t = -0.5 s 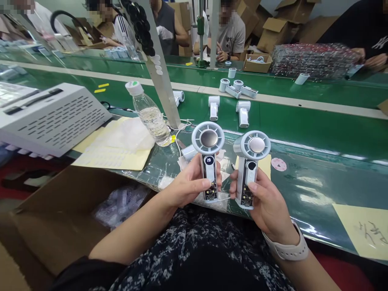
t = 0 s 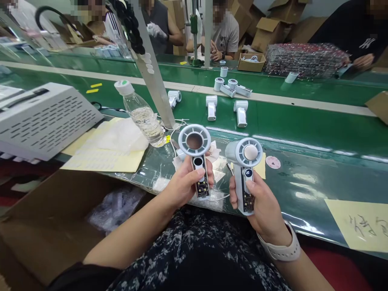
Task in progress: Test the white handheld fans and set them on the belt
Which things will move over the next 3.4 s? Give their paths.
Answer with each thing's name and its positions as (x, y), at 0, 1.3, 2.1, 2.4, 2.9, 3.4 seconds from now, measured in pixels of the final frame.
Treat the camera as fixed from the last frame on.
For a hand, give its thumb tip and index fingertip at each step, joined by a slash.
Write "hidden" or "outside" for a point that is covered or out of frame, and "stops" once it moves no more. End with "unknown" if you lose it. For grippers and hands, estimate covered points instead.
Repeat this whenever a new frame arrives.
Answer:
white handheld fan: (198, 157) (207, 163) (220, 170) (215, 172) (216, 179) (215, 212)
white handheld fan: (246, 171) (257, 170) (251, 182) (254, 182) (257, 193) (251, 216)
left hand: (207, 170)/(207, 157) (206, 160)/(208, 159) (215, 181)/(217, 164) (225, 195)/(223, 173) (216, 185)/(221, 173) (213, 229)/(213, 202)
right hand: (244, 177)/(235, 176) (258, 176)/(246, 173) (264, 172)/(238, 170) (258, 175)/(243, 174) (266, 186)/(251, 186) (253, 204)/(246, 196)

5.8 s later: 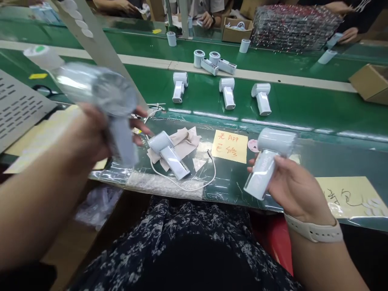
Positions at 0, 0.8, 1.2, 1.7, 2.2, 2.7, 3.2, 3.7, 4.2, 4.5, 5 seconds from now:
white handheld fan: (109, 109) (243, 148) (246, 147) (363, 147) (366, 137) (366, 137) (366, 137) hidden hidden hidden hidden
white handheld fan: (269, 159) (242, 171) (225, 176) (385, 151) (381, 148) hidden hidden hidden hidden hidden hidden
white handheld fan: (169, 154) (169, 154) (169, 154) (165, 151) (154, 131) (152, 131) (143, 132) stops
white handheld fan: (262, 98) (262, 98) (262, 98) (262, 98) (276, 89) (235, 82) (182, 126) (139, 154) (148, 149) (165, 127) (162, 127)
white handheld fan: (227, 92) (227, 92) (227, 92) (227, 92) (227, 92) (222, 95) (114, 124) hidden hidden hidden (64, 118)
white charging cable: (189, 189) (189, 189) (189, 189) (189, 189) (189, 189) (189, 189) (189, 189) (193, 196) (202, 190) (175, 209) (176, 213)
left hand: (63, 91)/(139, 103) (224, 128)/(238, 134) (225, 139)/(235, 133) (183, 178)/(187, 169) (157, 156)/(167, 156) (161, 155)/(165, 155) (173, 135)/(194, 144) (176, 139)/(191, 139) (149, 132)/(185, 144) (102, 125)/(164, 142) (108, 122)/(162, 140)
right hand: (271, 152)/(263, 150) (244, 160)/(243, 150) (237, 164)/(229, 151) (355, 154)/(377, 150) (266, 110)/(268, 110) (228, 114)/(232, 113) (183, 170)/(187, 159) (201, 158)/(203, 162) (202, 157)/(205, 161) (172, 187)/(186, 199) (175, 184)/(180, 196)

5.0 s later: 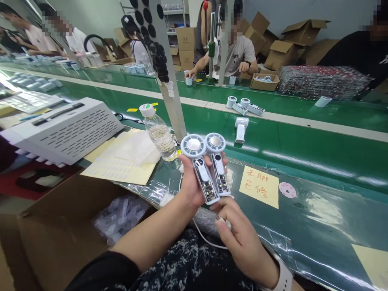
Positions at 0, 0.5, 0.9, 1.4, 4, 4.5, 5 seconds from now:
white handheld fan: (218, 162) (222, 165) (210, 159) (234, 191) hidden hidden (224, 181)
white handheld fan: (199, 165) (199, 173) (196, 166) hidden hidden hidden (227, 198)
white charging cable: (212, 244) (210, 242) (223, 240) (243, 209) (197, 185) (201, 196) (242, 218)
left hand: (183, 154)/(209, 169) (180, 170)/(214, 179) (175, 161)/(205, 169) (182, 177)/(217, 202) unknown
right hand: (216, 213)/(217, 227) (226, 199)/(227, 223) (236, 208)/(237, 222) (245, 197)/(244, 189) (241, 203)/(255, 206) (239, 203)/(249, 198) (237, 196)/(244, 188)

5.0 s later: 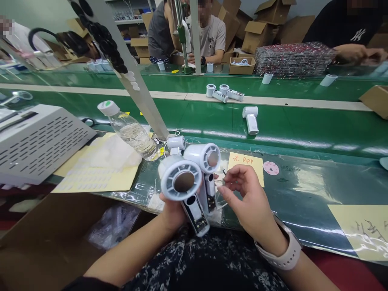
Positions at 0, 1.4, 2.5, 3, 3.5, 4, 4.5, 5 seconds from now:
white handheld fan: (206, 172) (118, 181) (128, 180) (127, 182) (117, 187) (129, 186) (137, 181) (145, 191)
white handheld fan: (186, 192) (101, 202) (116, 199) (112, 199) (87, 207) (102, 208) (111, 206) (116, 207)
white charging cable: (222, 205) (149, 218) (149, 218) (149, 218) (149, 218) (149, 218) hidden hidden
small metal blade: hidden hidden hidden (184, 156) (170, 175) (163, 186) (167, 186) (171, 192)
left hand: (143, 208)/(192, 196) (63, 220)/(121, 198) (86, 213)/(134, 184) (77, 210)/(130, 187) (36, 211)/(114, 206) (47, 220)/(128, 209) (65, 221)/(135, 205) (70, 208)/(136, 214)
right hand: (220, 185)/(226, 175) (175, 163)/(175, 165) (172, 158)/(174, 155) (188, 159)/(185, 158) (168, 175)/(170, 177) (168, 191)/(163, 194) (173, 191)/(168, 194) (169, 200)/(173, 202)

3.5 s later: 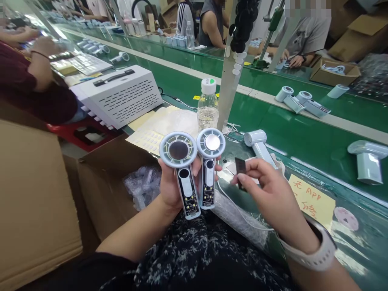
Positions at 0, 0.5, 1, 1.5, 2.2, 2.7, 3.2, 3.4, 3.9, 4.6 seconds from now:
white handheld fan: (209, 164) (228, 170) (232, 168) (230, 179) (236, 171) (235, 182) (228, 184) (233, 182) (236, 182) (240, 179)
white handheld fan: (183, 171) (200, 180) (204, 180) (202, 182) (212, 184) (206, 182) (204, 182) (207, 181) (209, 182) (215, 185)
small metal blade: (241, 171) (242, 181) (242, 182) (242, 190) (246, 191) (246, 196) (247, 197) stops
left hand: (158, 158)/(196, 178) (170, 171)/(213, 189) (180, 179)/(215, 187) (178, 167)/(208, 194) (193, 184)/(215, 192) (185, 164)/(211, 193) (195, 161)/(214, 189) (191, 160)/(213, 189) (192, 165)/(214, 192) (191, 178)/(222, 194)
right hand: (240, 170)/(239, 173) (246, 189)/(242, 189) (249, 190)/(242, 190) (241, 197)/(242, 200) (252, 200)/(248, 202) (243, 200)/(243, 204) (246, 203)/(245, 205) (250, 201)/(247, 203) stops

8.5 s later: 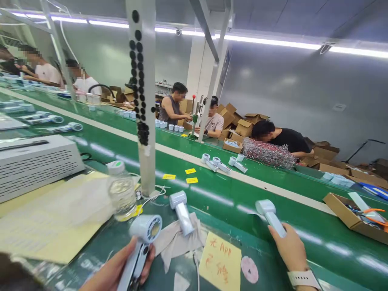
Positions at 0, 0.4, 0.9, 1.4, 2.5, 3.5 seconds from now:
white handheld fan: (139, 249) (134, 261) (126, 249) (119, 264) (118, 290) outside
white handheld fan: (270, 217) (154, 247) (141, 243) (134, 254) (129, 284) outside
white charging cable: (198, 275) (198, 275) outside outside outside (112, 280)
pale wiping cloth: (179, 240) (179, 240) (179, 240) (179, 240) (179, 240) outside
left hand: (136, 244)/(150, 259) (118, 262)/(149, 251) (99, 246)/(142, 243) (87, 264)/(136, 265) (98, 271)/outside outside
right hand: (270, 224)/(273, 227) (167, 274)/(168, 253) outside outside (190, 252)/(189, 262) (144, 290)/(144, 278)

